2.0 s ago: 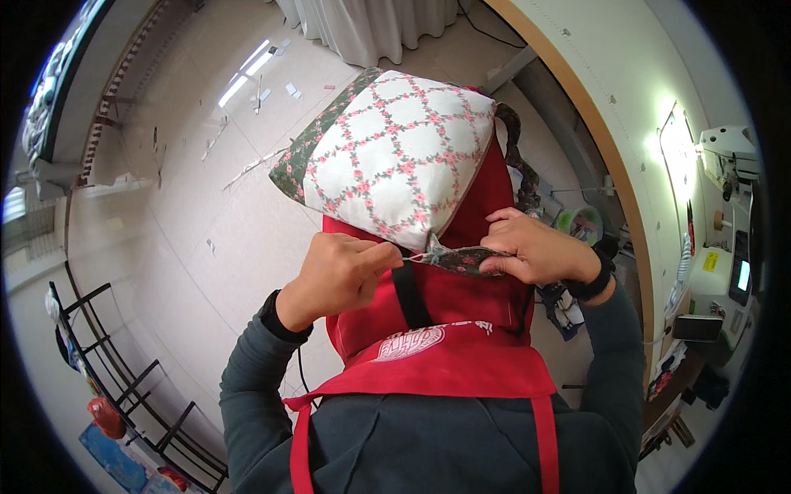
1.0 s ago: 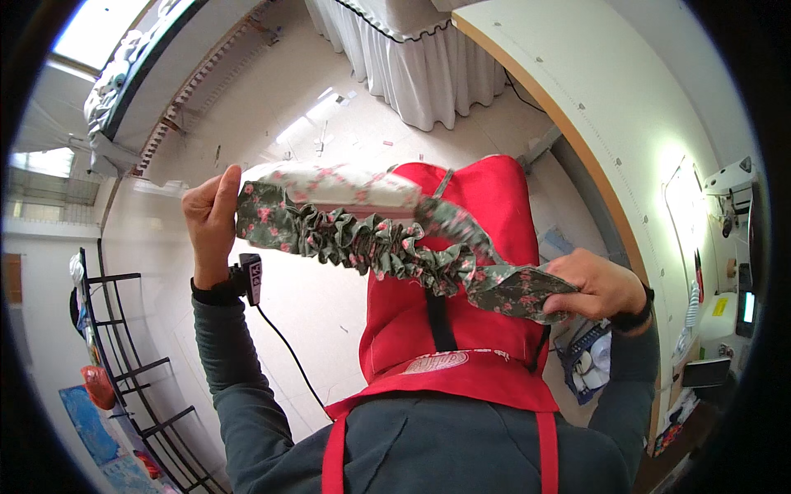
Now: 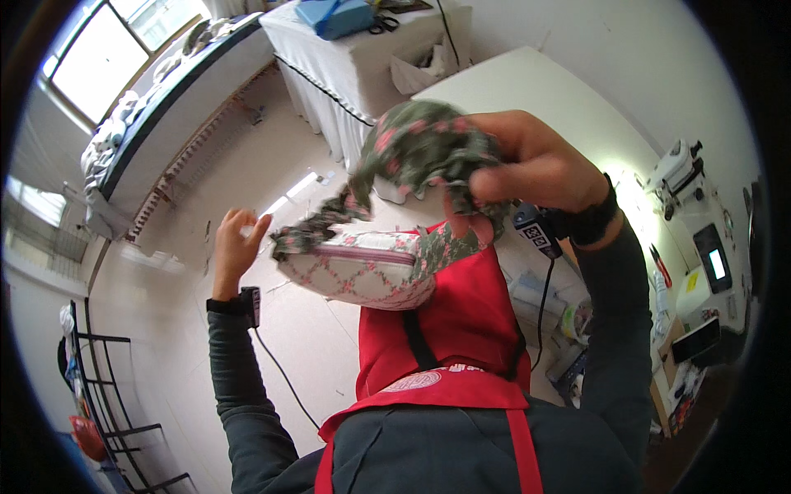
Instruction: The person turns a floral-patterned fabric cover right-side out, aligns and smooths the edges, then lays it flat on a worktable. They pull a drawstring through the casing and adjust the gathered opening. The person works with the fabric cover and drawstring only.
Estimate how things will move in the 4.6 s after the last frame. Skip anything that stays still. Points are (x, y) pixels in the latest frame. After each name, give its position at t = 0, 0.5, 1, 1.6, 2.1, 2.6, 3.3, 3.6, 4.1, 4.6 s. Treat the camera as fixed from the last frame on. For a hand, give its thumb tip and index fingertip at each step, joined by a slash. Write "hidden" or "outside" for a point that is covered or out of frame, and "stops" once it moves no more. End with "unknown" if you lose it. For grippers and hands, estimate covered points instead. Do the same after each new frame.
floral fabric bag with green drawstring strap: (356, 267) (380, 254) (383, 239) (375, 222) (359, 203) (394, 234) (388, 229) (396, 227) (399, 229) (393, 240)
left hand: (266, 213)/(253, 223) (167, 122)/(198, 139) (84, 181)/(90, 151) (70, 82)/(93, 83) (293, 135)/(357, 156) (386, 294)/(374, 293) (372, 236)/(358, 254) (355, 228)/(353, 246) (412, 281)/(399, 291) (468, 307)/(453, 298)
right hand: (487, 201)/(431, 183) (327, 229)/(339, 238) (411, 213)/(403, 211) (419, 231)/(405, 224) (479, 57)/(417, 65) (523, 296)/(489, 247) (443, 313)/(464, 309) (530, 325)/(548, 311) (410, 320)/(418, 309) (453, 323)/(461, 310)

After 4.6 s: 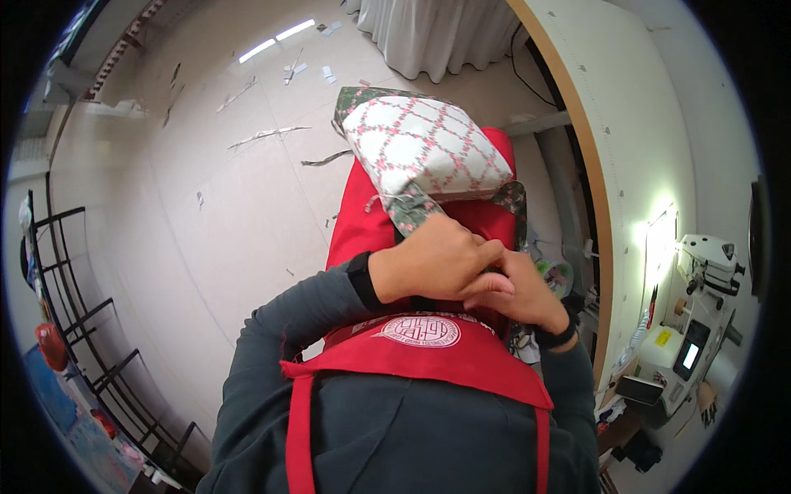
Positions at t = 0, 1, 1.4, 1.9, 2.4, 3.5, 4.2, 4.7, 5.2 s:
floral fabric bag with green drawstring strap: (423, 148) (416, 155) (410, 149) (427, 152) (429, 150) (439, 186) (426, 181) (490, 209) (490, 247)
left hand: (495, 281)/(478, 257) (391, 222)/(392, 224) (314, 134)/(300, 157) (357, 155)/(335, 173) (345, 146)/(329, 170) (312, 147)/(299, 170) (450, 353)/(462, 306) unknown
right hand: (468, 289)/(478, 269) (456, 317)/(465, 307) (457, 314)/(485, 319) (492, 317)/(494, 281) (504, 321)/(504, 311) (484, 317)/(492, 329) (500, 365)/(502, 347) (518, 255)/(495, 248) (522, 191)/(507, 182)

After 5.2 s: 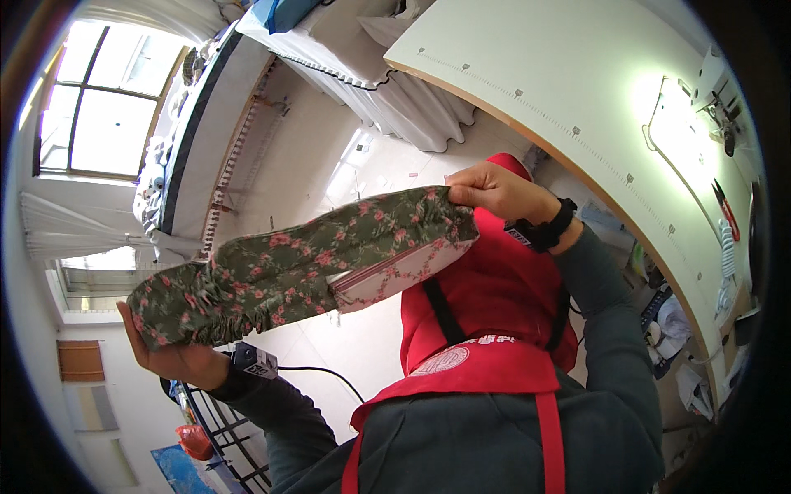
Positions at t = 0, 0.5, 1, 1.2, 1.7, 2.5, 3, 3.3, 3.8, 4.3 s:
floral fabric bag with green drawstring strap: (395, 266) (376, 284) (235, 363) (257, 352) (249, 340) (319, 292) (278, 286) (303, 283) (332, 267) (334, 256)
left hand: (128, 310)/(128, 285) (76, 319)/(81, 303) unknown
right hand: (445, 210)/(440, 210) (481, 241)/(461, 229) (235, 325)/(223, 280) (269, 211)/(291, 188) (197, 274)/(202, 98) (548, 425)/(612, 366) (491, 343)/(531, 336) (578, 316)/(587, 275) (421, 324)/(409, 290) (553, 321)/(564, 302)

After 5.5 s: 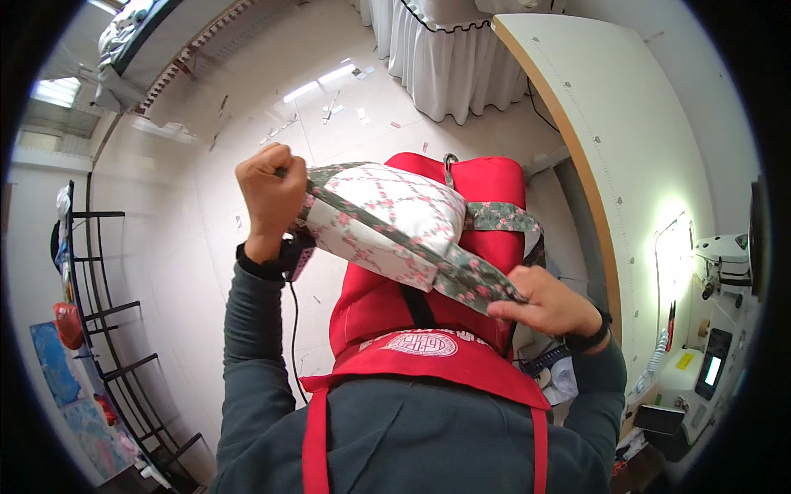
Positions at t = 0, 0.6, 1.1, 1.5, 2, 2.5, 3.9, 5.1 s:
floral fabric bag with green drawstring strap: (386, 220) (385, 209) (365, 192) (362, 183) (358, 162) (417, 192) (382, 177) (462, 89)
left hand: (292, 159)/(276, 176) (264, 165)/(252, 174) (348, 193)/(337, 224) (280, 146)/(267, 211) (276, 124)/(265, 168) (395, 156)/(353, 190) (278, 92)/(326, 100) unknown
right hand: (487, 310)/(506, 316) (468, 326)/(463, 291) (460, 320)/(433, 253) (401, 269)/(411, 190) (469, 321)/(463, 333) (447, 303)/(427, 235) (459, 147)/(403, 170) (466, 163)/(464, 134)

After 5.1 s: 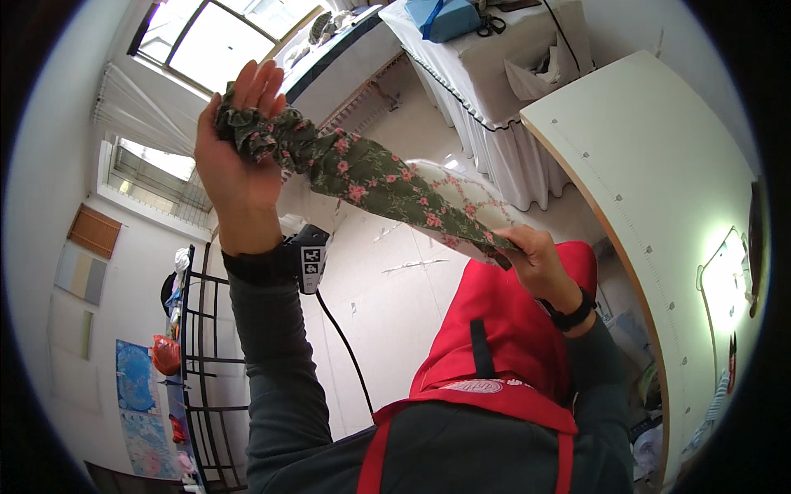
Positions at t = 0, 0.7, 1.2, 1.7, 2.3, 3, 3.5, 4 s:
floral fabric bag with green drawstring strap: (451, 210) (452, 262) (435, 211) (431, 260) (425, 260) (475, 226) (478, 273) (460, 259)
left hand: (213, 102)/(252, 65) (261, 101)/(293, 83) (259, 109)/(278, 92) (292, 108)/(326, 89) (285, 117)/(314, 93) (227, 44)/(220, 66) (172, 53)/(158, 82) (162, 62)/(150, 73)
right hand: (493, 252)/(487, 231) (502, 293)/(488, 281) (461, 270)/(465, 265) (487, 291)/(481, 242) (521, 279)/(535, 306) (481, 261)/(477, 266) (522, 290)/(502, 257) (506, 269)/(491, 258)

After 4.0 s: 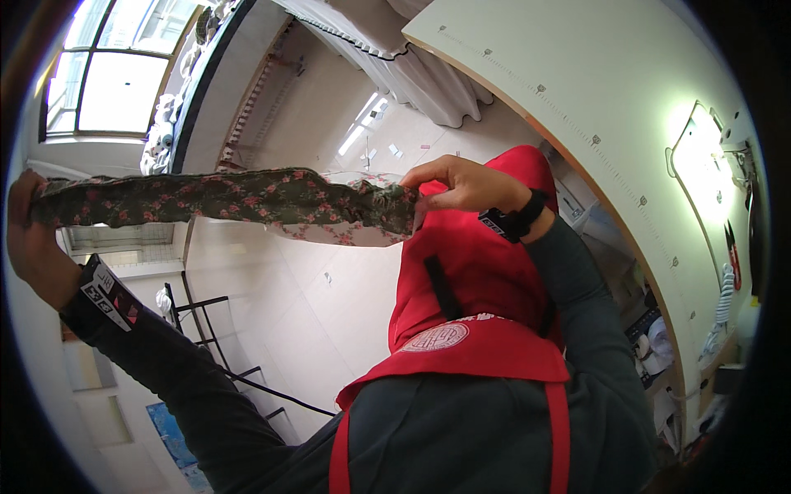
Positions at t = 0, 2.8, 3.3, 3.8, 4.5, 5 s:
floral fabric bag with green drawstring strap: (346, 220) (247, 260) (222, 261) (194, 263) (89, 179) (163, 220)
right hand: (419, 205)/(398, 199) (506, 126)/(523, 141) (437, 77)/(456, 90) (397, 8)/(395, 4) (75, 173)/(86, 168) unknown

